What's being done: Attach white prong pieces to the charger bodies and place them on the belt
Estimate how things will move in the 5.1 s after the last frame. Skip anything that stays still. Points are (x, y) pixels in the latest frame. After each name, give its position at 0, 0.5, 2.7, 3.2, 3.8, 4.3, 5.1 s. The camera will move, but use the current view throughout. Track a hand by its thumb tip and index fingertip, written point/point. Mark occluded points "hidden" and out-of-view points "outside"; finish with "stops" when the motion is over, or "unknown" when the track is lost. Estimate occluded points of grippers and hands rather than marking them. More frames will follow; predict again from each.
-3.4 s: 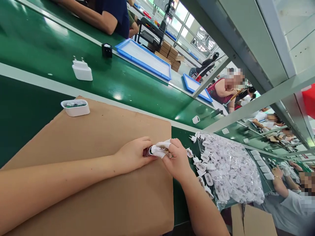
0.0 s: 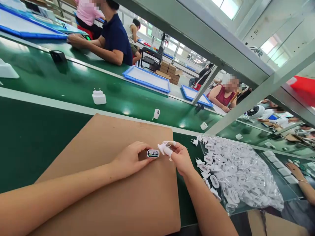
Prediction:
white charger body: (153, 153) (147, 154) (125, 103) stops
white charger body: (157, 114) (157, 114) hidden (154, 140) (150, 150) (142, 152) (148, 153)
white prong piece: (163, 148) (154, 153) (126, 98) stops
white prong piece: hidden hidden (183, 143) (182, 143) (163, 145) (154, 152) (157, 151)
right hand: (163, 148)/(162, 145) (158, 152)/(150, 148) (181, 152)/(179, 143) (180, 143)/(180, 138) (161, 143)/(160, 142) (159, 152)/(153, 150) (157, 155)/(153, 151)

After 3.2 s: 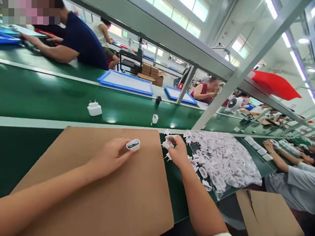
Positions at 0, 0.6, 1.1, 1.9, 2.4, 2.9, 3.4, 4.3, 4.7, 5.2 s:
white charger body: (133, 145) (136, 156) (131, 159) (134, 158) (96, 111) (133, 133) (135, 151) (135, 168) (136, 157) (137, 151)
white prong piece: (168, 142) (147, 149) (139, 157) (143, 155) (99, 108) (127, 124) (136, 140) (143, 151) (142, 143) (140, 142)
white prong piece: hidden hidden hidden hidden (167, 132) (161, 140) (153, 157) (154, 164) (155, 167) (152, 157)
left hand: (134, 147)/(133, 143) (139, 160)/(141, 158) (139, 161)/(138, 161) (139, 162)/(143, 155) (102, 113)/(95, 115) (133, 134)/(134, 134) (138, 149)/(147, 147) (121, 174)/(136, 156) (122, 162)/(137, 146) (130, 157)/(140, 143)
right hand: (165, 143)/(165, 138) (144, 147)/(145, 146) (144, 156)/(138, 156) (144, 159)/(139, 156) (164, 138)/(165, 132) (158, 144)/(157, 134) (139, 160)/(139, 139) unknown

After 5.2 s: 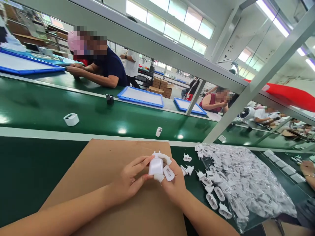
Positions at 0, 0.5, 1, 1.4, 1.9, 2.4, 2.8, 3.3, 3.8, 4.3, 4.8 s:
white charger body: (156, 167) (132, 175) (118, 180) (124, 193) (180, 173) (136, 195) (130, 184) (126, 188) (119, 194) (107, 124) (104, 131)
white charger body: (71, 119) (51, 117) (111, 116) (121, 129) (136, 149) (124, 154) (124, 154) (124, 154) (124, 154) (124, 154) (127, 154)
white charger body: (159, 132) (159, 132) (159, 132) (145, 131) (146, 158) (142, 162) stops
white prong piece: (157, 157) (131, 164) (117, 168) (123, 181) (183, 164) (133, 186) (138, 179) (132, 185) (127, 186) (108, 119) (103, 125)
white prong piece: (168, 173) (159, 178) (151, 181) (152, 182) (170, 169) (163, 187) (170, 179) (166, 186) (164, 184) (162, 176) (163, 165)
left hand: (147, 172)/(157, 158) (101, 114)/(80, 108) (114, 118)/(110, 116) (149, 130)/(145, 127) (145, 157)/(145, 153) (150, 178)/(154, 167) (149, 186)/(153, 183) (144, 189)/(148, 192) (147, 187)/(153, 170) (120, 121)/(116, 118) (125, 143)/(120, 144)

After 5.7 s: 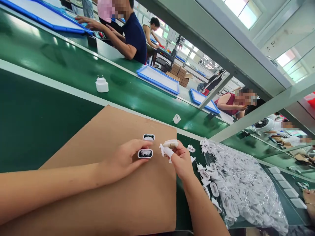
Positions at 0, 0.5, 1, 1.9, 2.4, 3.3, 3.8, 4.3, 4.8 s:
white charger body: (145, 154) (138, 153) (133, 152) (127, 151) (121, 139) (89, 81) stops
white charger body: (177, 119) (177, 119) (177, 119) (177, 119) (177, 119) (155, 105) (136, 93) (147, 156) (150, 158)
white prong piece: (164, 150) (150, 156) (148, 155) (147, 155) (151, 139) outside stops
white prong piece: hidden hidden hidden (180, 156) (184, 160) (157, 152) (149, 157) (166, 147) (160, 153)
left hand: (147, 156)/(151, 146) (149, 159)/(150, 156) (149, 158)/(149, 158) (149, 158)/(149, 159) (137, 141)/(142, 135) (136, 108)/(140, 104) (138, 95)/(138, 93) (151, 163)/(150, 156) (149, 163)/(148, 161)
right hand: (163, 150)/(165, 144) (156, 156)/(149, 153) (157, 155)/(148, 155) (158, 158)/(151, 160) (183, 161)/(183, 148) (175, 154)/(175, 149) (153, 162)/(149, 157) (168, 148)/(167, 143) (157, 153)/(161, 145)

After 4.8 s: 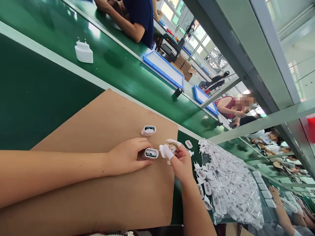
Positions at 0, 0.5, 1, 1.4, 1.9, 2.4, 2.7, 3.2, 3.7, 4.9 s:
white charger body: (149, 130) (149, 130) (149, 130) (149, 130) (149, 130) (149, 130) (149, 130) (149, 130) (152, 143) (150, 150)
white charger body: (151, 153) (147, 153) (146, 153) (142, 152) (143, 155) (151, 158) (147, 100) (129, 89) stops
white prong piece: (164, 151) (162, 152) (158, 151) (149, 152) (150, 153) (154, 157) (149, 98) (130, 82) stops
white prong piece: (188, 144) (188, 144) (188, 144) (188, 144) (188, 144) (188, 144) (187, 144) (177, 146) (166, 155) (155, 150)
left hand: (151, 160)/(149, 156) (153, 162)/(157, 146) (152, 161)/(155, 147) (151, 156)/(149, 157) (151, 157)/(148, 159) (147, 155)/(152, 153) (148, 102)/(148, 100) (135, 114)/(156, 98) (148, 152)/(150, 143) (155, 155)/(151, 156)
right hand: (162, 151)/(165, 142) (165, 154)/(163, 147) (164, 153)/(161, 148) (160, 156)/(152, 155) (161, 158)/(158, 161) (174, 147)/(173, 138) (190, 148)/(187, 142) (178, 150)/(176, 151) (162, 156)/(161, 152) (162, 153)/(156, 145)

